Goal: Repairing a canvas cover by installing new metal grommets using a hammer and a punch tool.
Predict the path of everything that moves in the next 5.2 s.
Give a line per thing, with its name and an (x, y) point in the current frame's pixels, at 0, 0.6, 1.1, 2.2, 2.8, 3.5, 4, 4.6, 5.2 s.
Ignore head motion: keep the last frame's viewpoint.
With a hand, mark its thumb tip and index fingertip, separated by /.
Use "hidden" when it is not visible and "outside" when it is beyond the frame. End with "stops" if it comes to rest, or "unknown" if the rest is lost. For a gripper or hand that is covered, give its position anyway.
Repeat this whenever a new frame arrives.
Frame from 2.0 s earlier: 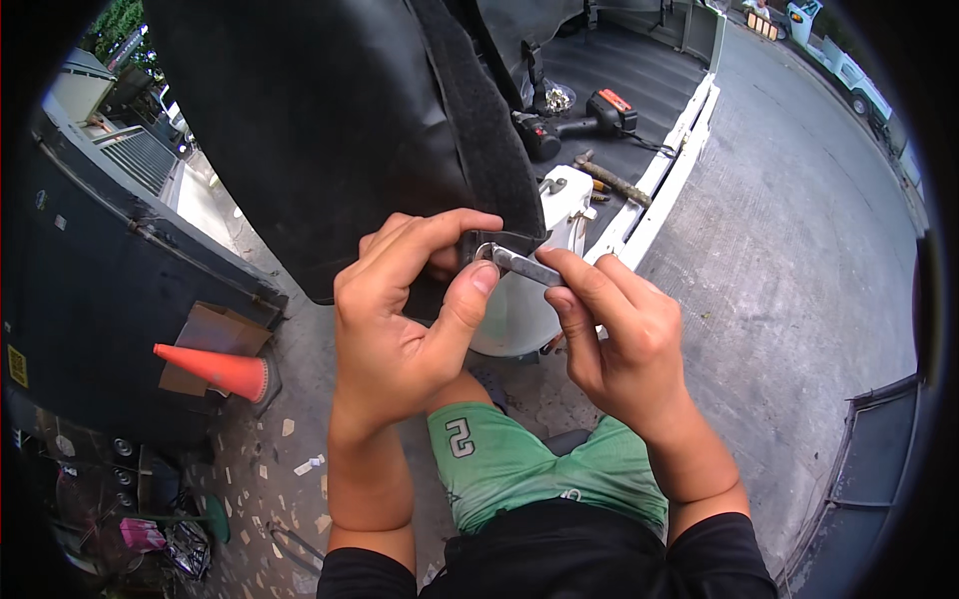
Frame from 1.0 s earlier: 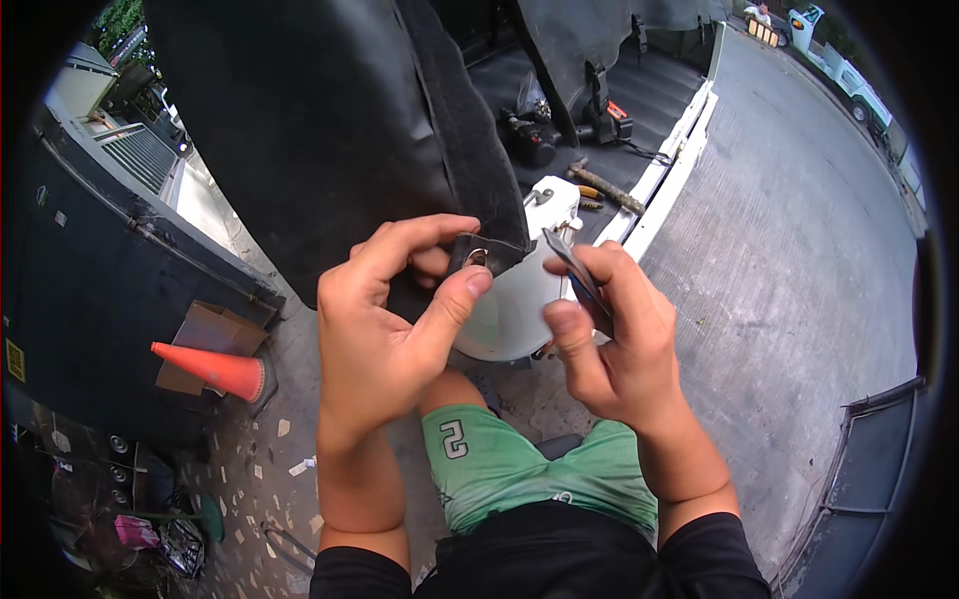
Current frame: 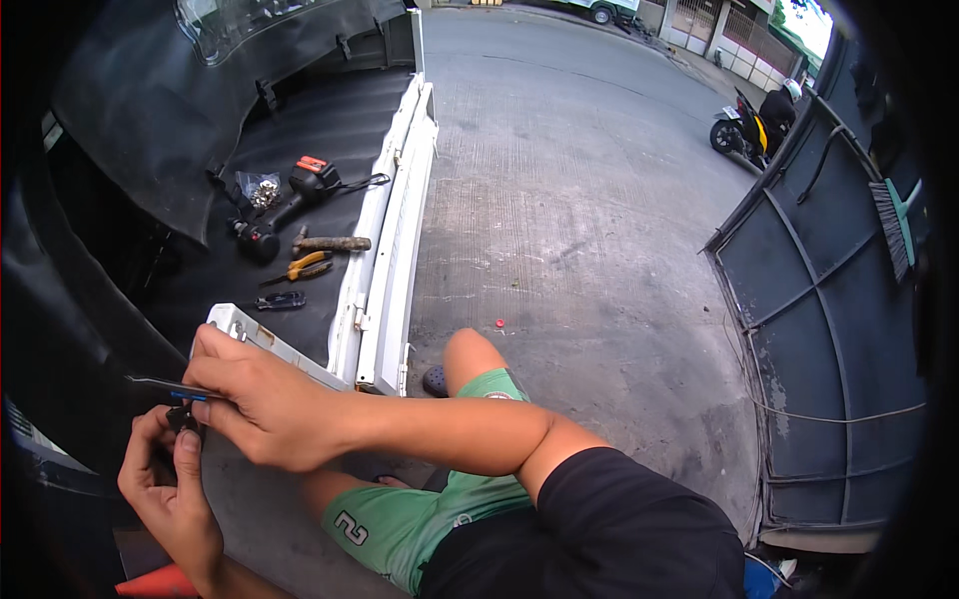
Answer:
black canvas cover: (75, 352) (75, 353) (93, 366) (103, 362) (99, 361) (93, 368) (94, 332) stops
metal grommet: (183, 418) (214, 394) (213, 390) (215, 386) (210, 398) (214, 393) (224, 405) (229, 393) (234, 392)
metal utility knife with blue slider: (183, 391) (230, 330) (237, 350) (222, 349) (215, 357) (218, 329) (267, 312) (310, 299) (310, 299)
ball-peen hammer: (327, 243) (327, 243) (327, 243) (327, 243) (327, 243) (327, 243) (327, 243) (338, 236) (332, 217)
left hand: (186, 427)/(179, 414) (200, 404)/(201, 371) (202, 410)/(186, 353) (208, 403)/(212, 424) (200, 413)/(203, 433) (202, 405)/(212, 428) (210, 406)/(218, 425) (218, 395)/(214, 420) (231, 413)/(216, 377)
right hand: (208, 414)/(202, 403) (222, 377)/(225, 372) (228, 402)/(219, 372) (229, 401)/(240, 381) (228, 400)/(233, 382) (215, 360)/(210, 355) (308, 288)/(309, 285) (340, 257)/(330, 233) (365, 228)/(359, 205)

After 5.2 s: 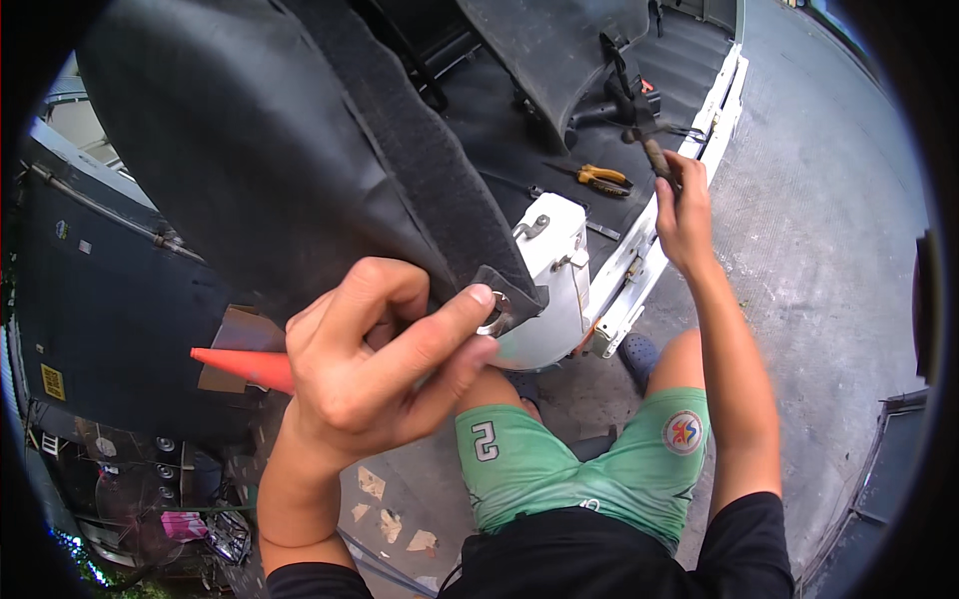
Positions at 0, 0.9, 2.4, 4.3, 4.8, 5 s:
black canvas cover: (292, 150) (311, 166) (345, 210) (306, 159) (327, 196) (326, 196)
metal grommet: (491, 311) (489, 309) hidden (514, 293) (513, 289) (521, 292)
ball-peen hammer: (653, 153) (514, 366) (592, 341) (693, 378) (554, 350) (551, 351)
left hand: (466, 326)/(482, 288) (456, 323)/(481, 284) (508, 316)/(504, 290) (470, 278)/(442, 271) (464, 314)/(479, 299) (471, 324)/(481, 319)
right hand: (663, 177)/(667, 150) (585, 377)/(569, 352) (657, 348)/(608, 312) (606, 357)/(616, 278) (585, 369)/(588, 317) (582, 371)/(584, 320)

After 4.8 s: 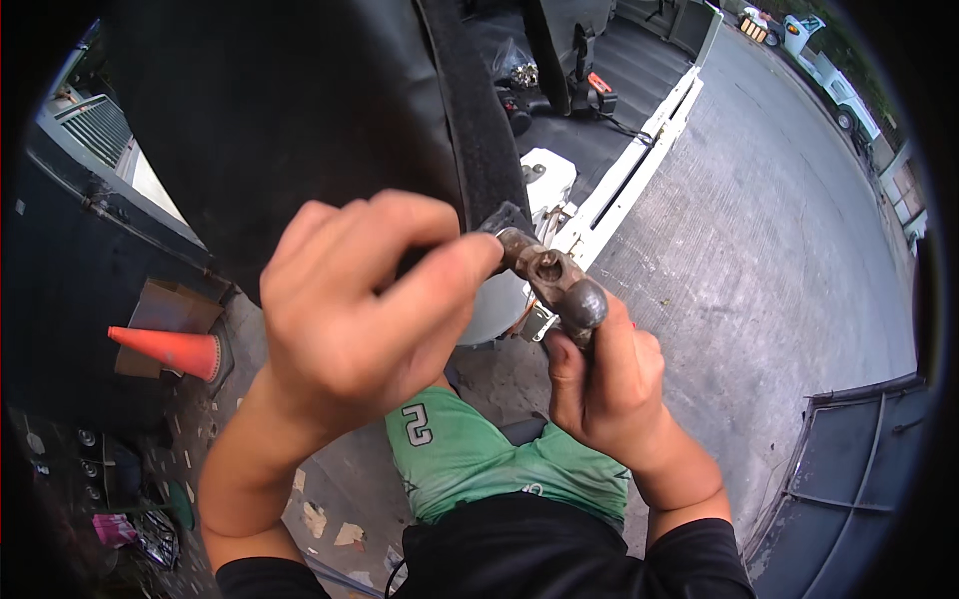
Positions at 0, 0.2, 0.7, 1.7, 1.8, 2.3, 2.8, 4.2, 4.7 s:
black canvas cover: (315, 112) (308, 117) (318, 101) (323, 102) (324, 101) (313, 96) (305, 88) (294, 60) (306, 50)
ball-peen hammer: (559, 292) (556, 298) (626, 346) (634, 256) (626, 270) (564, 275) (561, 277) (552, 296) (596, 357)
left hand: (441, 263)/(470, 241) (442, 278)/(464, 266) (430, 288)/(464, 283) (433, 292)/(474, 268) (439, 291)/(478, 266) (442, 281)/(478, 278) (427, 286)/(463, 250) (455, 237)/(501, 211) (454, 240)/(493, 209)
right hand: (553, 332)/(565, 276) (551, 334)/(565, 277) (561, 369)/(582, 310) (595, 328)/(593, 265) (588, 323)/(594, 253) (556, 327)/(573, 260) (556, 324)/(573, 258) (526, 321)/(532, 274) (517, 360)/(526, 319)

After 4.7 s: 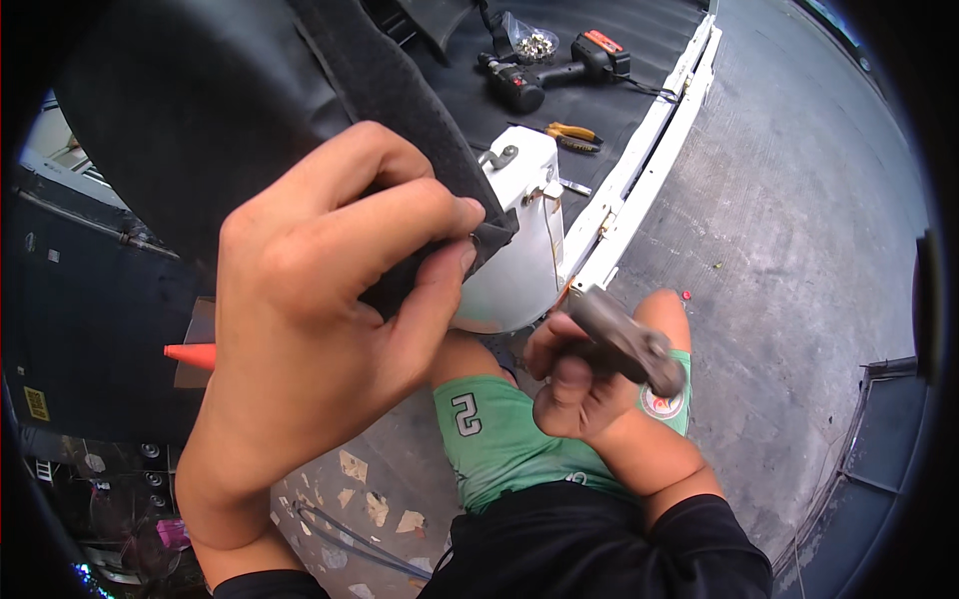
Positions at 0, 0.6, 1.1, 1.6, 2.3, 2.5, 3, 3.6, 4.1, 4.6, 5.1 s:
black canvas cover: (240, 105) (241, 81) (252, 98) (258, 92) (267, 80) (257, 90) (275, 87) (272, 87) (233, 110) (267, 162) (309, 182)
metal grommet: (472, 252) hidden hidden hidden hidden hidden hidden (446, 266) (444, 264) (464, 247) (485, 240)
ball-peen hammer: (617, 347) (531, 291) (514, 314) (524, 308) (516, 306) (567, 399) (524, 337) (526, 364) (501, 305) (596, 360) (551, 280)
left hand: (432, 245)/(460, 209) (429, 247)/(460, 211) (410, 248)/(445, 209) (416, 253)/(452, 210) (409, 270)/(458, 214) (407, 268)/(453, 212) (408, 266)/(457, 209) (387, 287)/(447, 214) (410, 302)/(444, 228) (440, 267)/(413, 254) (447, 260)/(430, 255)
right hand: (533, 354)/(539, 311) (498, 308)/(499, 264) (486, 328)/(485, 304) (490, 319)/(500, 293) (490, 309)/(496, 285) (506, 367)/(510, 343) (482, 357)/(491, 331) (508, 355)/(502, 334) (498, 331)/(507, 311) (546, 371)/(550, 337) (522, 330)/(552, 307)

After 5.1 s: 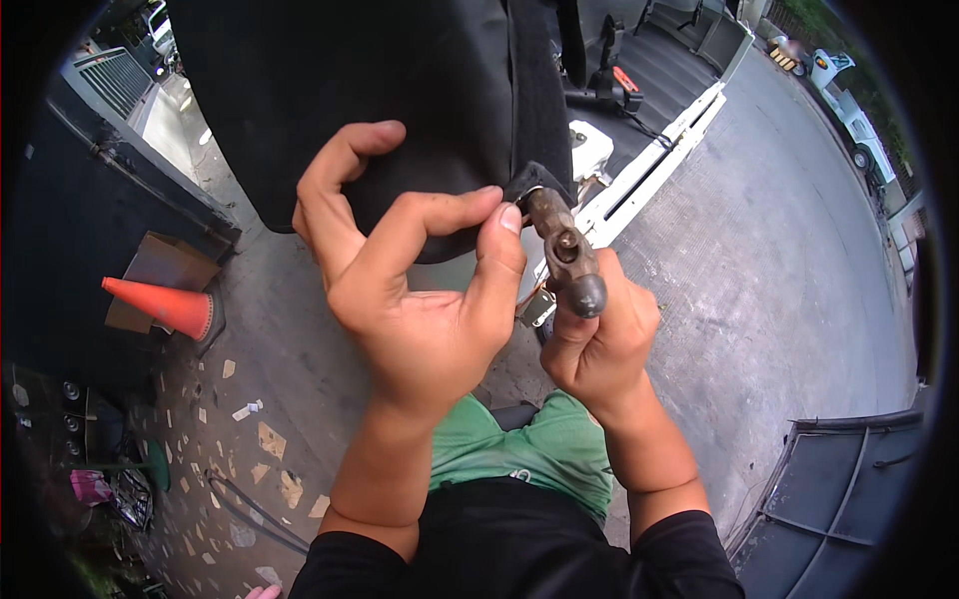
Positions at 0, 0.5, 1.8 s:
black canvas cover: (375, 97) (376, 97) (389, 114)
metal grommet: (529, 202) (526, 204) (549, 211)
ball-peen hammer: (566, 258) (577, 254) (732, 228)
left hand: (484, 214)/(475, 202) (495, 208)/(481, 192) (515, 214)/(495, 204)
right hand: (536, 296)/(556, 285) (569, 280)/(566, 261) (677, 283)/(683, 216)

